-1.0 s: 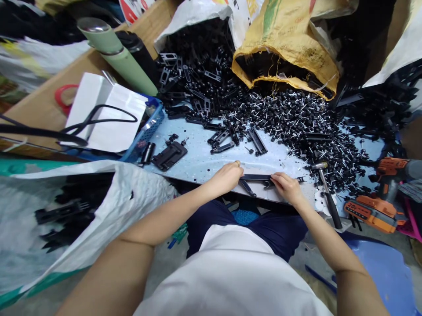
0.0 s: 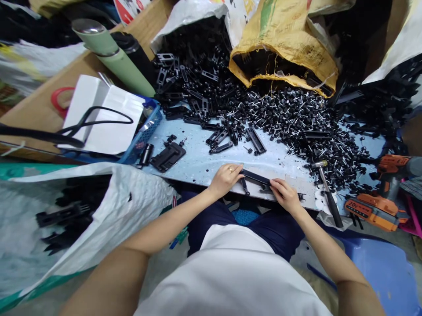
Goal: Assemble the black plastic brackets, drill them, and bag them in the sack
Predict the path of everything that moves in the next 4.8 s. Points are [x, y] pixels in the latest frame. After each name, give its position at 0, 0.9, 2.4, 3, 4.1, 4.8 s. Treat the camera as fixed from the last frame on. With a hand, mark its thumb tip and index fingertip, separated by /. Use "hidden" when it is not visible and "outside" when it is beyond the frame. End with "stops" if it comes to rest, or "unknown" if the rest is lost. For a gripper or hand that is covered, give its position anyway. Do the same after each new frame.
black hinged plastic bracket: [256, 180] [270, 237] [259, 146] stops
black plastic bracket body: [256, 140] [256, 140] [283, 187] [282, 186] [268, 177] [265, 174]
short black slotted link: hidden hidden hidden [243, 152] [250, 170] [247, 172]
left hand: [242, 172]/[242, 167] [245, 233]/[265, 215] unknown
right hand: [272, 188]/[267, 181] [265, 203]/[247, 187] [274, 191]/[277, 188] [274, 189]/[278, 182] [264, 168]/[259, 156] [272, 166]/[269, 153]

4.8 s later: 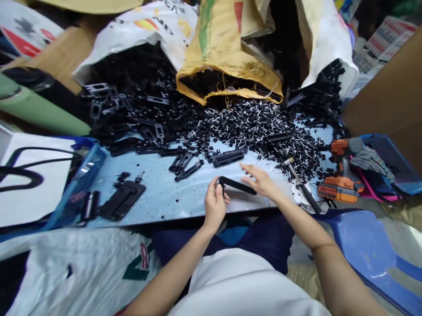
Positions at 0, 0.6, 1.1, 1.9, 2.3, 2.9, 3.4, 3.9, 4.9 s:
black plastic bracket body: [237, 185] [233, 188] [236, 189] [229, 195] [237, 191] [238, 188] [238, 188] [239, 187] [244, 188]
short black slotted link: [220, 188] [220, 200] hidden hidden hidden [227, 202] [227, 202] [226, 202] hidden
long black plastic arm: hidden hidden [315, 117] [255, 198] [261, 191] [266, 187] [266, 187] [266, 187] [260, 192]
left hand: [218, 185]/[219, 177] [218, 201]/[216, 187] [229, 192]/[232, 182] [250, 205]/[244, 189] [259, 184]/[253, 175] [228, 169]/[225, 167] [219, 188]/[220, 184] [220, 194]/[227, 186] [245, 199]/[239, 189]
right hand: [243, 175]/[238, 163] [312, 122]/[310, 121] [307, 117]/[307, 116] [253, 200]/[256, 195] [258, 191]/[261, 188] [274, 153]/[273, 149] [267, 161]/[265, 158] [254, 175]/[255, 176] [257, 196]/[267, 189]

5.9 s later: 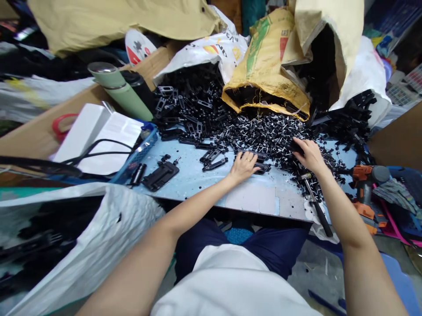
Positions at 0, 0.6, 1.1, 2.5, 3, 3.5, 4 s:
black plastic bracket body: [257, 168] [248, 169] stops
black plastic bracket body: [298, 147] [269, 201] [267, 204] [266, 207] [262, 206] [265, 194] [263, 180]
short black slotted link: [216, 164] [224, 171] [244, 204] hidden [244, 206] [252, 186] hidden
left hand: [255, 165]/[253, 156] [226, 171]/[222, 167] [244, 203]/[241, 199] unknown
right hand: [293, 155]/[292, 140] [271, 208]/[274, 202] [266, 208]/[272, 200] [264, 211]/[272, 204] [259, 209]/[261, 197] [260, 184]/[256, 173] [258, 185]/[255, 169]

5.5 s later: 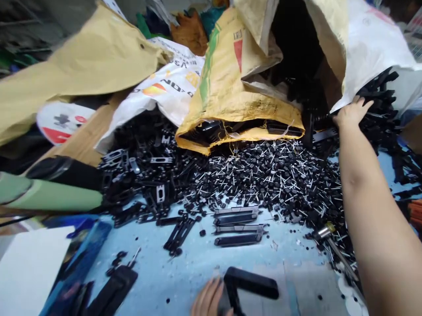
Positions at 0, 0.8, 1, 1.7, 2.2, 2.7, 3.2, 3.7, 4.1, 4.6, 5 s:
black plastic bracket body: hidden [250, 288] [246, 310] outside outside outside outside outside outside [253, 311] outside
short black slotted link: hidden [234, 309] outside hidden hidden outside outside outside outside hidden hidden
long black plastic arm: hidden [350, 135] [356, 175] outside outside outside outside outside outside outside outside
right hand: [332, 112]/[346, 106] [346, 145]/[366, 134] [342, 178]/[352, 167] outside/[294, 313] outside/[279, 308] [281, 311]/[285, 290] [282, 207]/[279, 204] [269, 305]/[273, 300] outside/[265, 303] outside/[295, 297] outside/[264, 294]

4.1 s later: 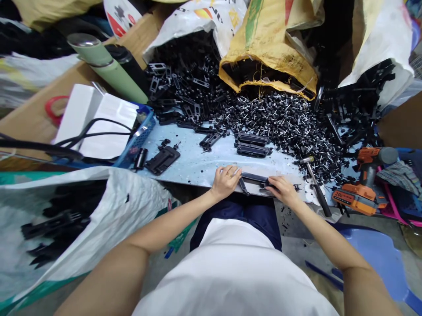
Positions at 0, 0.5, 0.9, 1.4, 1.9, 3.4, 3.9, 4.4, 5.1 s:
black plastic bracket body: [254, 178] [259, 181] [261, 182] [259, 178] [249, 172] [278, 237] [250, 156] [244, 156] [244, 156]
black plastic bracket body: hidden hidden hidden hidden hidden hidden [307, 94] [301, 86] [270, 179]
short black slotted link: hidden hidden hidden hidden [209, 140] [209, 140] [209, 140] [214, 153] [222, 171]
long black plastic arm: [278, 187] [277, 184] [285, 186] [278, 181] [275, 176] hidden hidden hidden hidden
small hammer with black handle: [316, 185] [316, 185] [316, 185] [316, 185] [317, 181] [321, 170] stops
left hand: [239, 176]/[243, 172] [260, 177]/[253, 177] [262, 174]/[251, 177] [260, 169]/[251, 172] [252, 178]/[258, 172] [255, 233]/[276, 216] [257, 167]/[258, 159] [212, 141]/[211, 139] [217, 173]/[219, 170]
right hand: [268, 187]/[265, 181] [270, 189]/[280, 188] [261, 191]/[266, 176] [280, 181]/[284, 169] [315, 178]/[313, 185] [286, 207]/[269, 199] [305, 100]/[303, 97] [302, 92]/[306, 84] [273, 188]/[269, 180]

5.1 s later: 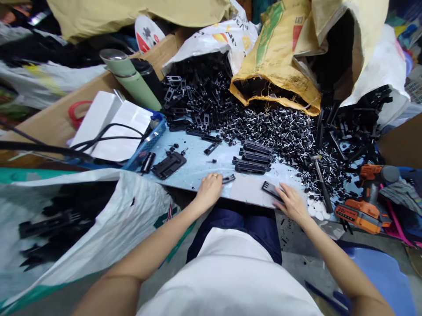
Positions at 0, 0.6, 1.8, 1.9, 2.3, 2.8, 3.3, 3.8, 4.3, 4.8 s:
black plastic bracket body: [272, 190] [265, 188] hidden hidden [272, 177] [272, 174] [265, 176] [263, 189] [251, 189] [250, 189]
short black slotted link: [226, 180] [251, 179] hidden hidden hidden hidden hidden hidden hidden hidden
short black slotted link: [212, 147] [212, 147] [212, 147] [213, 148] [237, 157] [260, 171] hidden hidden hidden hidden
long black plastic arm: hidden hidden hidden hidden hidden hidden hidden [336, 146] [306, 167] [273, 204]
left hand: [221, 181]/[223, 179] [254, 181]/[257, 172] [210, 155]/[206, 148] [212, 152]/[208, 147] [236, 157]/[239, 151] [258, 177]/[264, 166] [258, 175]/[263, 164] [259, 193]/[267, 185] [270, 190]/[268, 175] [270, 198]/[266, 186]
right hand: [275, 200]/[272, 191] [262, 178]/[258, 167] unknown

